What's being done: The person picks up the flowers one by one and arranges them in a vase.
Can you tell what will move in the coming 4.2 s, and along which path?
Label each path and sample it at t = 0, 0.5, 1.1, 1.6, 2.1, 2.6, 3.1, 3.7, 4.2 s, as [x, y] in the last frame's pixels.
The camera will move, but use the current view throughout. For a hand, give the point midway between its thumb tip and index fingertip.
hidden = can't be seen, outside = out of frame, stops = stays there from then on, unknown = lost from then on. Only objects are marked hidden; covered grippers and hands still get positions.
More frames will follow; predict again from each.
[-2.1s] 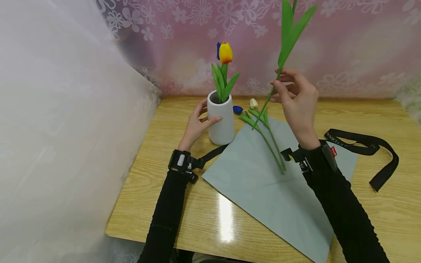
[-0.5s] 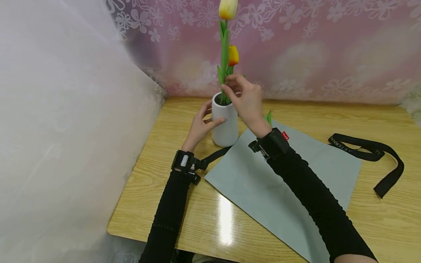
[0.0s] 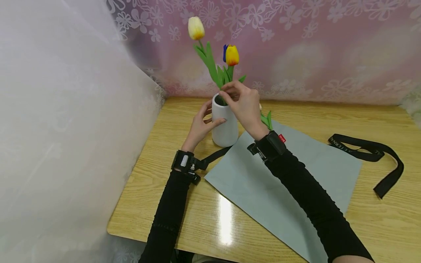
cream-yellow tulip: [214, 75] [215, 78] [211, 87] stops
right hand: [224, 92] [223, 92] [221, 94] [225, 90] [246, 87] [277, 92] [280, 103] [277, 124] [275, 134]

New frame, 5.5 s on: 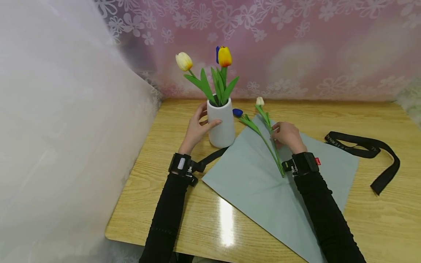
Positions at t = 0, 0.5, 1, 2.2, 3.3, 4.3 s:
white tulip: [271, 130] [271, 129] [270, 126] [264, 115] [270, 92] [269, 38]
right hand: [274, 133] [274, 131] [272, 127] [266, 117] [270, 96] [260, 46]

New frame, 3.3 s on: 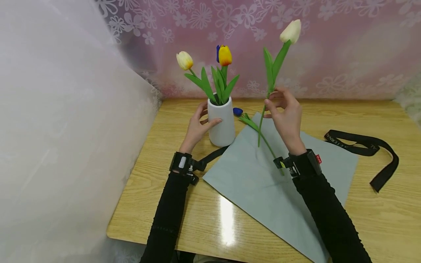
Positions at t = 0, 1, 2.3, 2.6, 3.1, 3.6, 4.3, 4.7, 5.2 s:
white tulip: [270, 91] [269, 37] [211, 88] [208, 95] stops
right hand: [270, 95] [260, 45] [217, 98] [216, 97] [227, 88] [254, 87] [266, 108] [265, 124] [264, 136]

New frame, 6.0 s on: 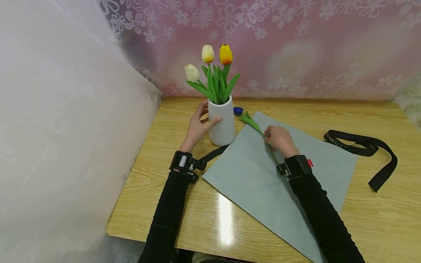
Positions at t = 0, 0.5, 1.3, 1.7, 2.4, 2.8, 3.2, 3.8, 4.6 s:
blue tulip: [262, 134] [264, 129] [264, 123] [265, 119] [265, 106] [269, 97] [279, 85] [284, 70] [262, 34]
right hand: [267, 139] [270, 135] [268, 129] [269, 125] [269, 114] [271, 108] [278, 101] [279, 86] [255, 46]

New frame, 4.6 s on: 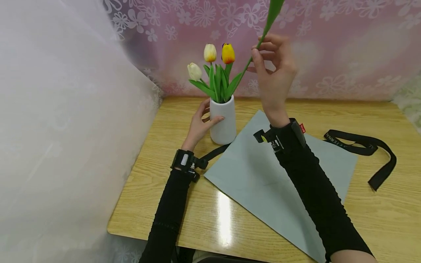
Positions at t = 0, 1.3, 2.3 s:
blue tulip: [265, 34] [234, 90] [231, 96]
right hand: [258, 46] [230, 99] [234, 95]

